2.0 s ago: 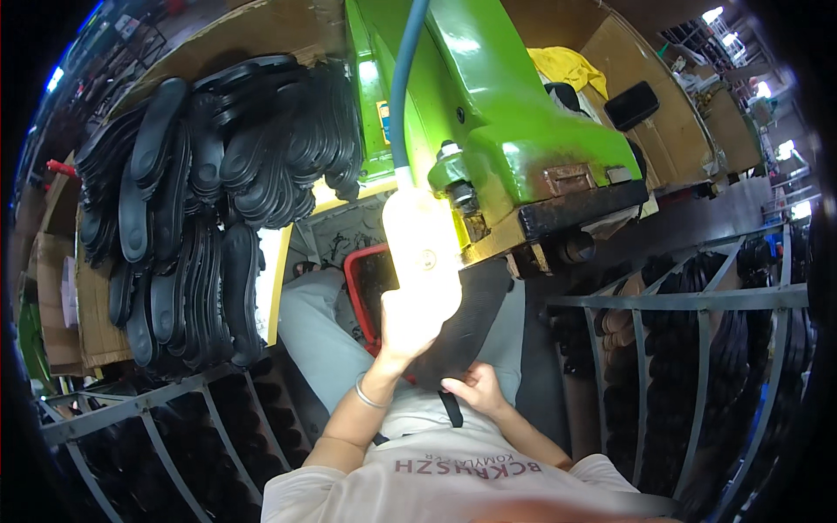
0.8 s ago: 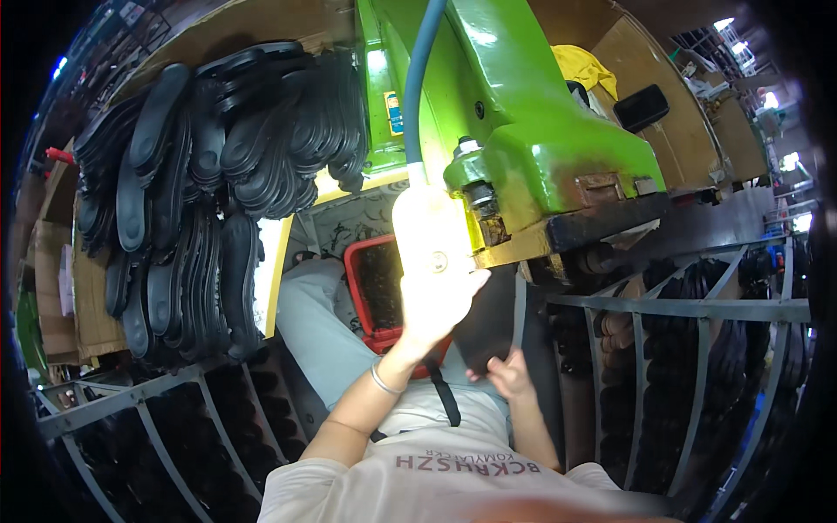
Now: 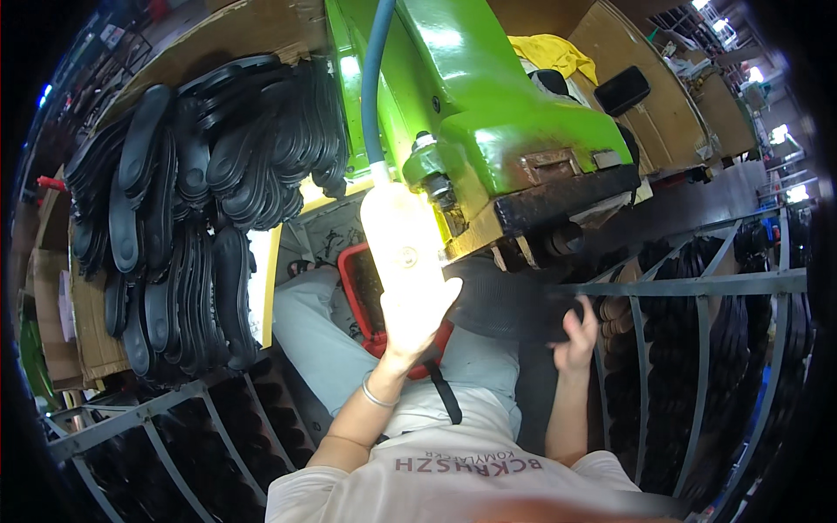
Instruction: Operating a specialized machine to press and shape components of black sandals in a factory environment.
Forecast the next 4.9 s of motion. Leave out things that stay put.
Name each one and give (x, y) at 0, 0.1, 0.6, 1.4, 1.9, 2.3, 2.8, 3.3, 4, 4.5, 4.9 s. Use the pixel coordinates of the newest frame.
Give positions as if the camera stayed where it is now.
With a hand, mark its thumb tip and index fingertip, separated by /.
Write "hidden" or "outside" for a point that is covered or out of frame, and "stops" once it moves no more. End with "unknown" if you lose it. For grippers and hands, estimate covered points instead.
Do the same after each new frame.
black sandal sole: (510, 305) (511, 288) (472, 281) (502, 274) (419, 298) (394, 322) (403, 321) (442, 317) (537, 304) (624, 162) (582, 100)
left hand: (453, 286)/(446, 280) (450, 285)/(443, 275) (410, 298)/(397, 282) (447, 272)/(435, 266) (369, 299)/(363, 281) (360, 334)/(345, 321) (391, 302)/(359, 300) (422, 320)/(409, 307) (417, 329)/(405, 311) (376, 297)/(376, 296) (408, 287)/(408, 284)
right hand: (566, 313)/(568, 293) (577, 278)/(577, 260) (551, 239)/(552, 210) (589, 222)/(592, 197) (514, 245)/(515, 223) (473, 268)/(476, 247) (470, 265)/(474, 244) (457, 273)/(467, 254) (502, 273)/(513, 262) (604, 196)/(612, 187) (547, 122)/(576, 118)

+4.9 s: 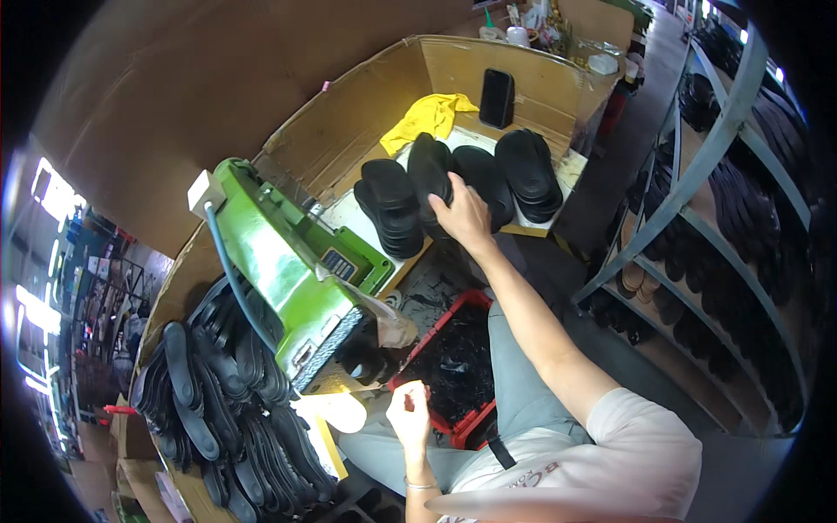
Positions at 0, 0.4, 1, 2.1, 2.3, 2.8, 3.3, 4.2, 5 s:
black sandal sole: (432, 170) (360, 197) hidden (335, 239) stops
black sandal sole: hidden hidden (244, 361) (470, 384) (465, 362) (404, 410) (430, 411) (467, 364) (413, 388)
left hand: (419, 389)/(420, 386) (391, 393)/(390, 390) (273, 375)/(249, 382) (436, 379)/(428, 373) (434, 380)/(422, 371) (390, 433)/(384, 426) (435, 385)/(424, 373) (443, 363)/(440, 368) (398, 404)/(386, 390)
right hand: (436, 198)/(457, 173) (399, 203)/(396, 198) (447, 291)/(444, 275) (533, 394)/(523, 365) (539, 327)/(530, 297) (463, 347)/(450, 322) (444, 384)/(439, 364) (532, 326)/(531, 318) (473, 293)/(460, 278)

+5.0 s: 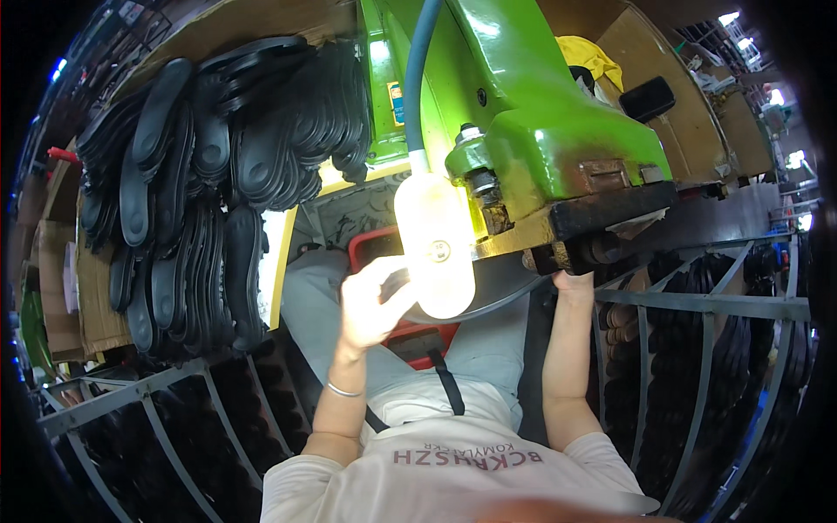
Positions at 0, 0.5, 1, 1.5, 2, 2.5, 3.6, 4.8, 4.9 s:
black sandal sole: (487, 290) (416, 322) (538, 307) (656, 150) stops
black sandal sole: (262, 149) (262, 149) (257, 151) (253, 153) (249, 154) (423, 336) (526, 282) (502, 272) (496, 274)
left hand: (415, 288)/(411, 264) (366, 344)/(353, 340) (466, 333)/(463, 314) (358, 264)/(357, 264) (286, 169)/(250, 158) (399, 364)/(359, 293) (468, 279)/(460, 262) (436, 283)/(433, 261) (432, 288)/(428, 266)
right hand: (553, 229)/(550, 206) (458, 272)/(464, 240) (564, 248)/(565, 244) (635, 179)/(654, 184) (558, 236)/(573, 223) (485, 302)/(477, 283) (591, 255)/(596, 223) (564, 228)/(573, 198) (559, 232)/(568, 200)

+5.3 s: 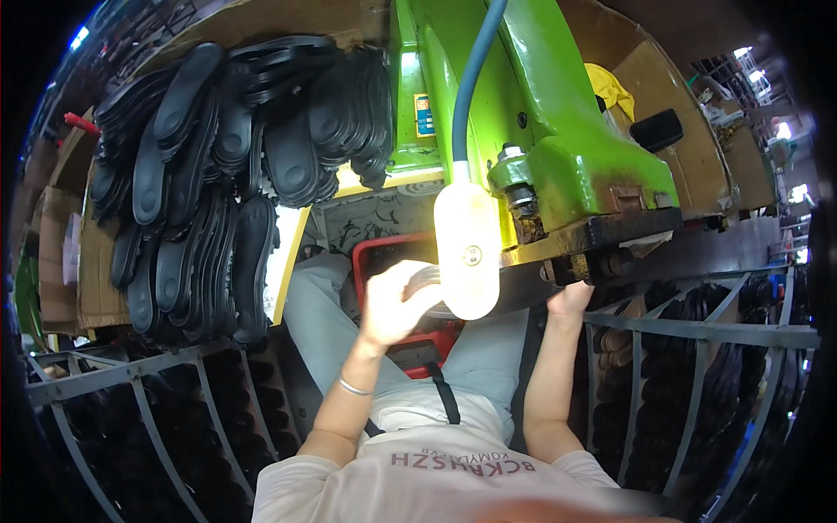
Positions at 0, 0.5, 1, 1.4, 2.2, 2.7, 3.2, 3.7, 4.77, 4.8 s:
black sandal sole: (507, 290) (441, 324) (491, 327) (519, 308) (514, 308) (452, 301) (490, 330) (517, 301) (481, 320) (480, 319)
left hand: (437, 290)/(434, 269) (404, 354)/(402, 337) (477, 292)/(475, 284) (468, 301)/(463, 292) (458, 294)/(454, 282) (415, 293)/(406, 275) (489, 280)/(482, 259) (463, 300)/(458, 277) (480, 299)/(474, 279) (477, 296)/(471, 277)
right hand: (565, 254)/(579, 224) (484, 281)/(496, 245) (481, 385)/(480, 357) (573, 321)/(568, 305) (566, 317)/(566, 296) (514, 306)/(516, 285) (463, 391)/(457, 370) (578, 299)/(578, 284) (482, 341)/(484, 321) (480, 351)/(481, 332)

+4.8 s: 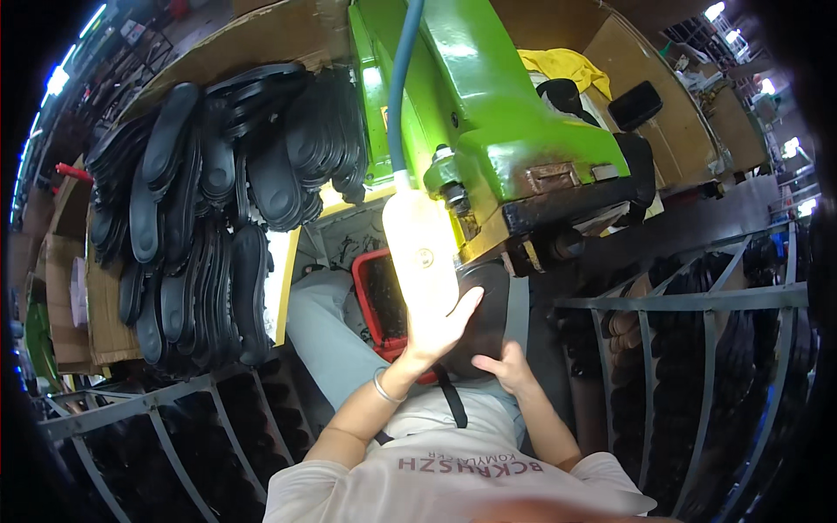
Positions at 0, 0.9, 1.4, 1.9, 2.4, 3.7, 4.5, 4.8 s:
black sandal sole: (476, 318) (395, 318) (476, 292) (560, 263) (403, 300) (669, 172) (642, 161) (642, 161)
black sandal sole: (275, 179) (275, 179) (275, 179) (275, 179) (275, 179) hidden (260, 184) (262, 248)
left hand: (469, 295)/(460, 277) (352, 351)/(338, 339) (393, 334)/(389, 316) (442, 295)/(436, 280) (350, 317)/(342, 305) (595, 184)/(582, 186) (307, 199)/(269, 191) (295, 292)/(259, 278)
right hand: (480, 349)/(479, 330) (450, 279)/(460, 254) (509, 272)/(516, 261) (582, 256)/(583, 244) (489, 261)/(493, 241) (617, 199)/(633, 180) (599, 206)/(611, 191) (479, 275)/(472, 262)

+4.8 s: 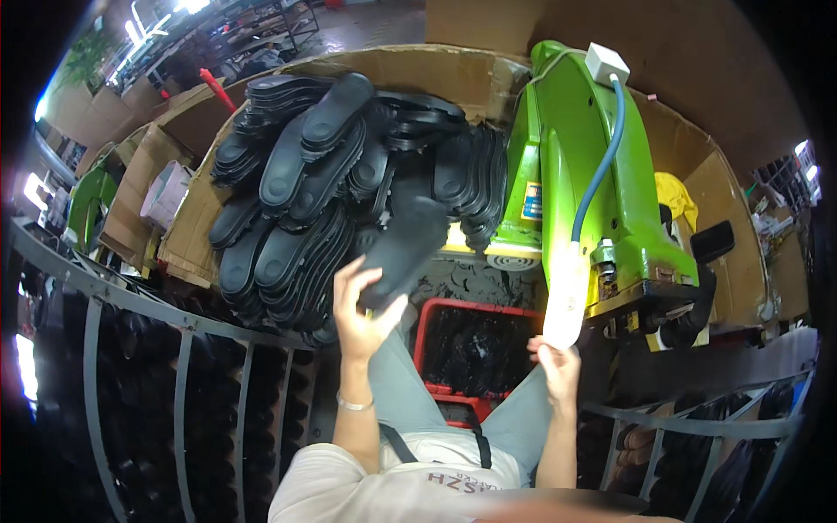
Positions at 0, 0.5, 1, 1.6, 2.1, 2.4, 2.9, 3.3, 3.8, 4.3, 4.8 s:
black sandal sole: (403, 251) (520, 389) (556, 390) (541, 355) (575, 352) (540, 355) (514, 377) (539, 388) (559, 363) (521, 350) (492, 371)
left hand: (399, 300)/(377, 275) (528, 372)/(528, 358) (532, 360)/(530, 350) (491, 346)/(489, 327) (526, 353)/(526, 335) (488, 336)/(488, 320) (485, 401)/(487, 380) (540, 355)/(540, 345) (509, 347)/(507, 331) (471, 360)/(467, 345) (434, 387)/(425, 380)
right hand: (545, 347)/(542, 335) (509, 426)/(517, 407) (559, 441)/(571, 417) (608, 341)/(614, 317) (637, 329)/(644, 314) (603, 340)/(612, 319) (546, 338)/(557, 321) (510, 438)/(516, 415) (609, 361)/(608, 351) (587, 346)/(596, 329) (539, 348)/(549, 330)

